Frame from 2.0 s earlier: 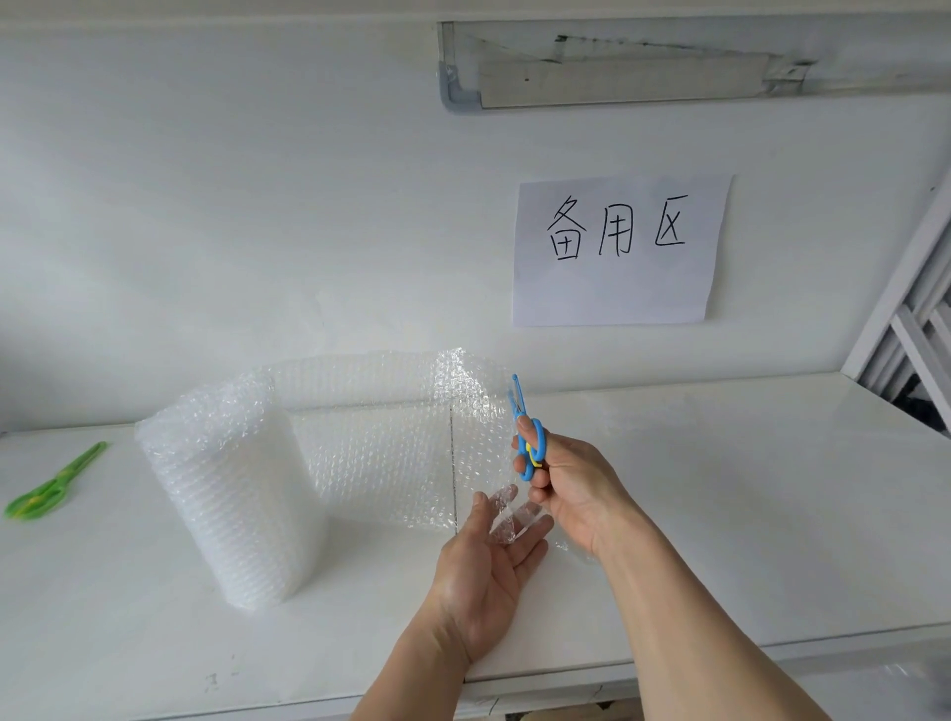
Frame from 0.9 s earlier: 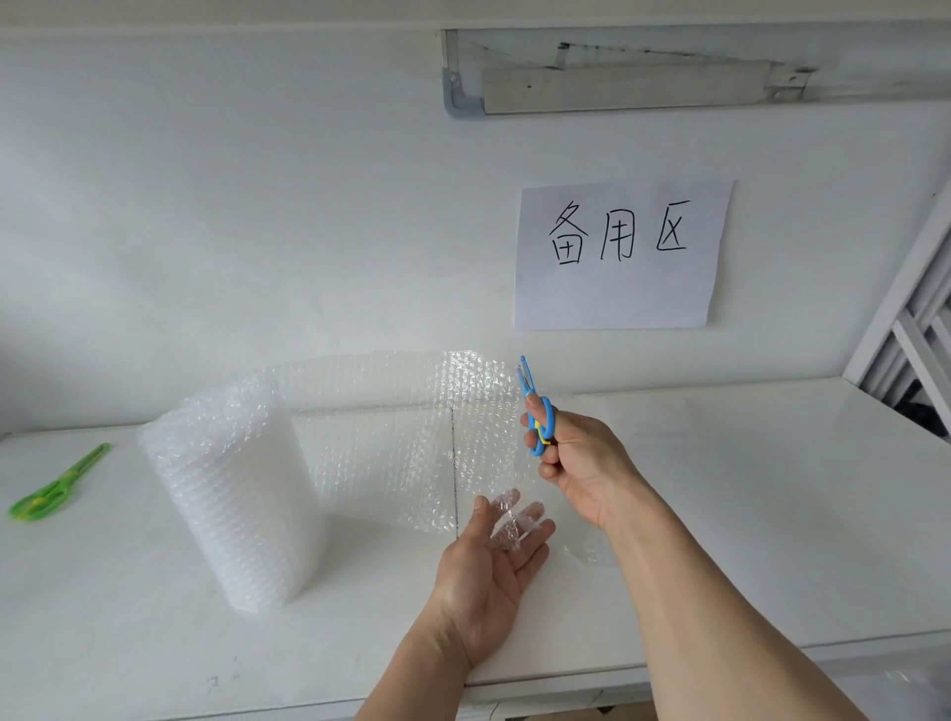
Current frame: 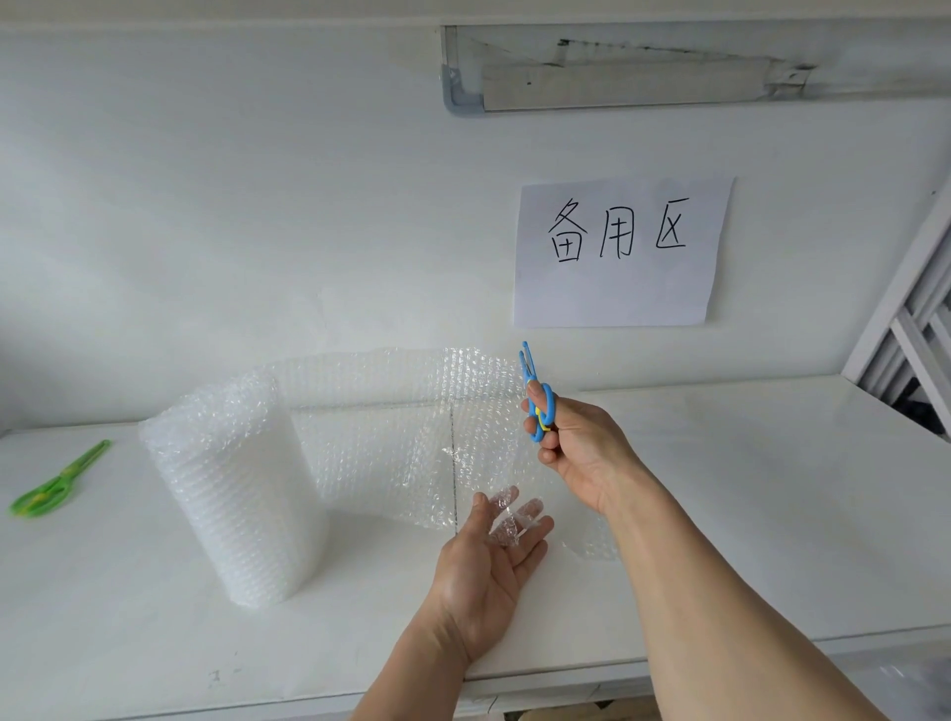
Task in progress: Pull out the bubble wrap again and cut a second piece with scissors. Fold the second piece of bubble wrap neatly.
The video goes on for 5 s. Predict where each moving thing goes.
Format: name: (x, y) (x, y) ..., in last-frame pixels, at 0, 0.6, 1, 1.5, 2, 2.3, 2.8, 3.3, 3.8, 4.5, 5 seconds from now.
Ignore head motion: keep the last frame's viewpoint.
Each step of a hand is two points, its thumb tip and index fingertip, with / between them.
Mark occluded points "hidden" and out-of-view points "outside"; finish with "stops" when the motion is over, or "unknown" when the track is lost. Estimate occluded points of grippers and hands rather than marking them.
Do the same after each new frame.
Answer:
blue scissors: (538, 397) (534, 388) (544, 369) (583, 457) (672, 526) (691, 540) (691, 553) (679, 546) (682, 553) (690, 561) (690, 561)
cut piece of bubble wrap: hidden hidden (571, 489) (582, 510) (582, 510) (582, 510) (582, 510) (582, 510) (582, 510) (582, 510) (554, 535)
left hand: (484, 495)/(522, 495) (482, 496)/(520, 494) (481, 494)/(519, 495) (473, 496)/(510, 492) (472, 490)/(507, 498) (476, 493)/(508, 503) (500, 487)/(515, 503) (509, 491)/(523, 509) (511, 493)/(525, 510) (523, 507)/(525, 516) (496, 501)/(513, 484)
right hand: (527, 384)/(519, 404) (527, 379)/(517, 399) (533, 364)/(525, 383) (547, 450)/(562, 459) (625, 518)/(648, 525) (656, 529)/(659, 533) (653, 541)/(663, 539) (664, 537)/(658, 523) (650, 544)/(650, 545) (603, 516)/(601, 495) (597, 560)/(586, 537)

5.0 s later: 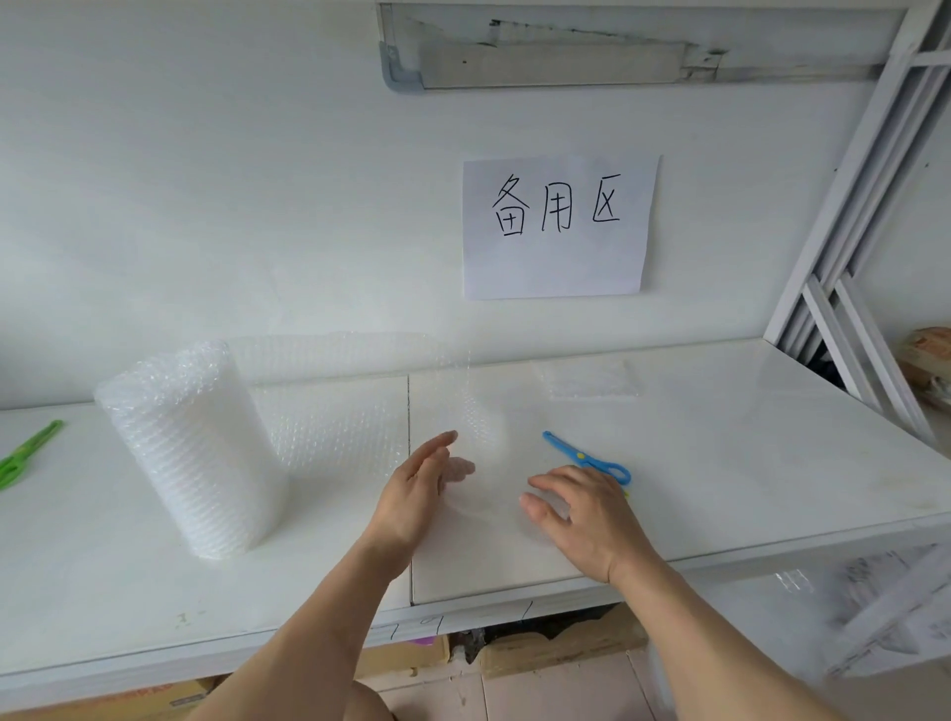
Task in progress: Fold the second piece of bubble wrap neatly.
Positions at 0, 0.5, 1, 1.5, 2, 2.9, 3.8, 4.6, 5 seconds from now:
cut piece of bubble wrap: (498, 483) (499, 512) (485, 473) (490, 473) (487, 479) (477, 495) (493, 492) (574, 406) (596, 363)
left hand: (441, 451)/(458, 437) (429, 513)/(467, 471) (434, 483)/(437, 493) (436, 485)/(437, 513) (444, 485)/(424, 516) (459, 495)/(459, 467) (456, 498)/(442, 466) (511, 434)/(500, 444) (542, 393)/(532, 402)
right hand: (528, 495)/(526, 482) (541, 483)/(563, 516) (558, 476)/(536, 496) (546, 475)/(555, 470) (538, 477)/(553, 470) (493, 496)/(502, 458) (534, 484)/(565, 505) (622, 408)/(624, 415) (636, 365)/(637, 371)

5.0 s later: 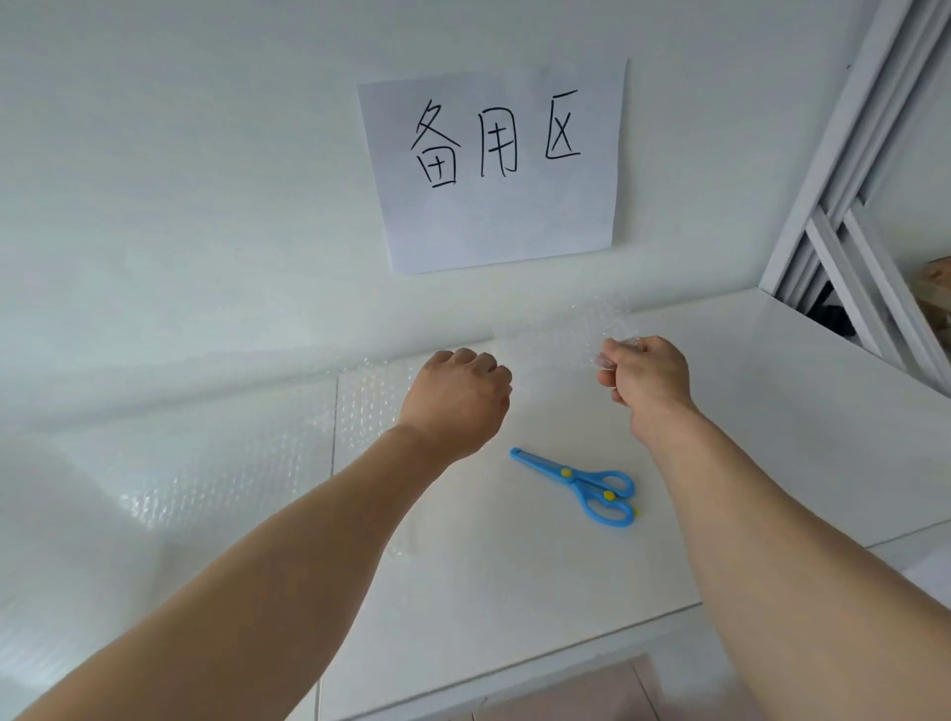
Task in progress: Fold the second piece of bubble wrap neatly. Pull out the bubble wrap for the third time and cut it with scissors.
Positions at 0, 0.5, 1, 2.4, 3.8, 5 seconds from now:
blue scissors: (580, 482) (580, 482) (580, 482) hidden (558, 476) (441, 529)
roll of bubble wrap: (59, 557) (59, 557) (59, 557) (52, 528) (43, 528) (44, 524)
cut piece of bubble wrap: (562, 346) (548, 368) stops
left hand: (496, 391)/(484, 403) (490, 406)/(480, 415) (343, 480)/(335, 447) (284, 534)/(290, 522) (265, 489)/(305, 495) (291, 485)/(315, 491)
right hand: (612, 343)/(614, 351) (589, 350)/(612, 331) (380, 427)/(417, 418) (224, 358)/(305, 322) (577, 489)/(583, 492) (423, 558)/(431, 554)

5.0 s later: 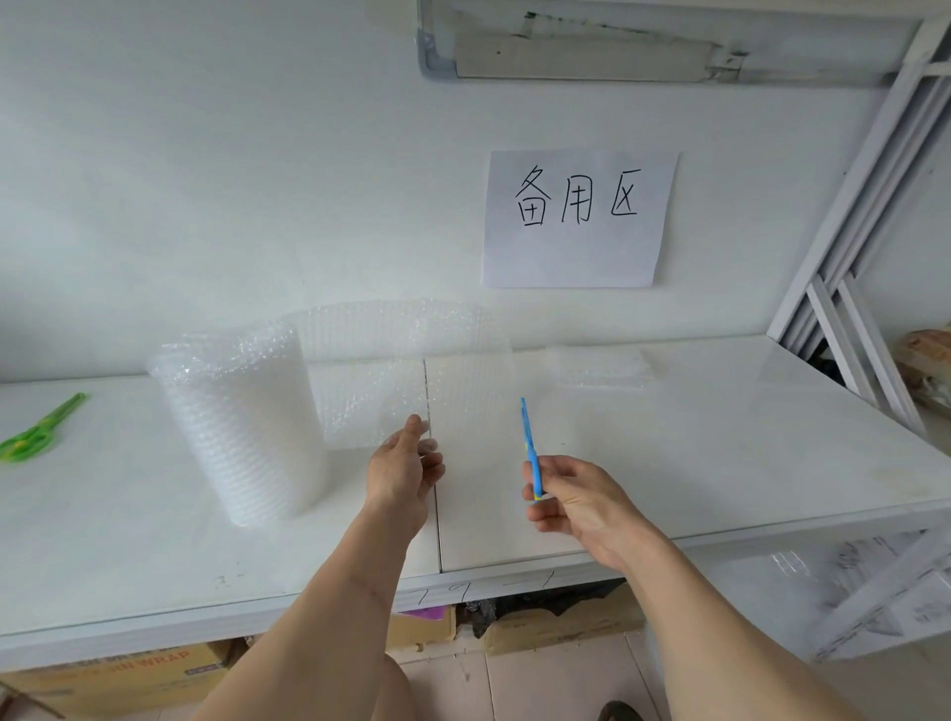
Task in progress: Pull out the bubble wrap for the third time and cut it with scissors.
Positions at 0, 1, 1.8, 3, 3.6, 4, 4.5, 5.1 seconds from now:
blue scissors: (532, 453) (486, 461) (485, 450) (478, 455) (478, 454) (480, 451) (479, 450) (483, 444)
left hand: (420, 418)/(433, 427) (455, 416)/(450, 415) (456, 415)/(451, 423) (459, 422)/(449, 436) (458, 423)/(446, 436) (460, 424)/(449, 436) (463, 425)/(453, 439) (469, 419)/(465, 430)
right hand: (520, 470)/(521, 473) (476, 460)/(470, 480) (477, 453)/(468, 466) (470, 463)/(465, 475) (470, 462)/(464, 472) (469, 458)/(466, 470) (470, 457)/(466, 467) (472, 448)/(464, 462)

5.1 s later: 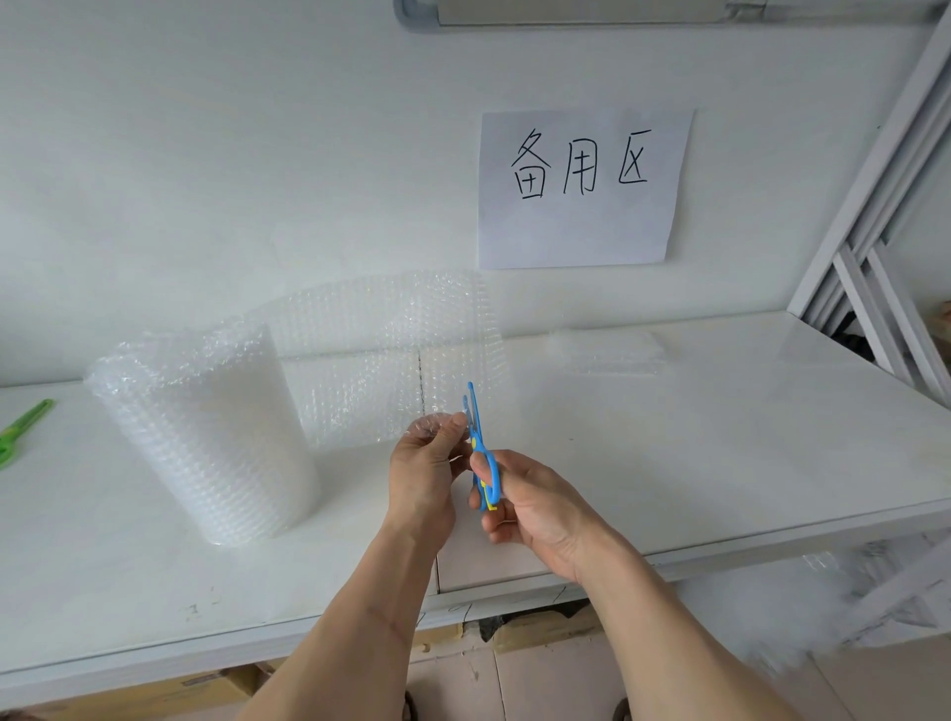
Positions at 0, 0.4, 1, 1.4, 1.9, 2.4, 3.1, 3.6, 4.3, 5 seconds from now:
blue scissors: (481, 449) (482, 447) (480, 446) (471, 443) (469, 438) (464, 433) (463, 426) (465, 425) (464, 435) (460, 418)
left hand: (466, 418)/(461, 432) (467, 421)/(462, 437) (465, 417)/(462, 436) (459, 414)/(469, 428) (452, 415)/(462, 435) (449, 422)/(449, 432) (446, 426)/(450, 435) (443, 426)/(446, 435) (444, 425)/(445, 437) (454, 428)/(449, 445)
right hand: (469, 454)/(461, 468) (467, 454)/(463, 467) (469, 458)/(462, 467) (460, 450)/(459, 467) (456, 446)/(450, 461) (457, 437)/(453, 462) (456, 424)/(457, 463) (458, 423)/(459, 461) (457, 449)/(447, 465) (449, 421)/(451, 459)

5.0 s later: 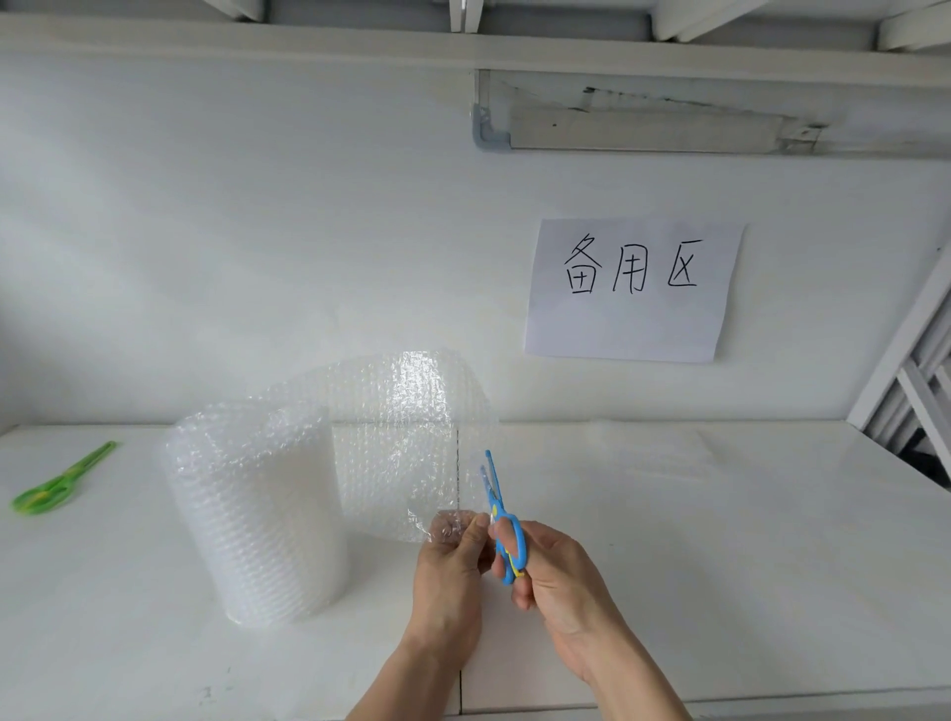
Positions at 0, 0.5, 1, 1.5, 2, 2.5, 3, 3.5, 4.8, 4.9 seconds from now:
blue scissors: (501, 516) (507, 512) (510, 513) (514, 519) (512, 517) (506, 509) (514, 506) (513, 495) (504, 487) (507, 486)
left hand: (490, 520)/(484, 537) (486, 519)/(488, 534) (488, 521)/(489, 537) (481, 520)/(481, 533) (489, 521)/(488, 534) (493, 521)/(491, 536) (489, 520)/(489, 534) (489, 519)/(494, 535) (480, 504)/(486, 525) (484, 504)/(493, 518)
right hand: (490, 520)/(487, 559) (504, 519)/(493, 547) (511, 520)/(494, 544) (515, 532)/(497, 556) (502, 527)/(491, 545) (495, 515)/(483, 535) (502, 511)/(491, 533) (501, 492)/(493, 517) (506, 493)/(483, 514) (501, 485)/(484, 510)

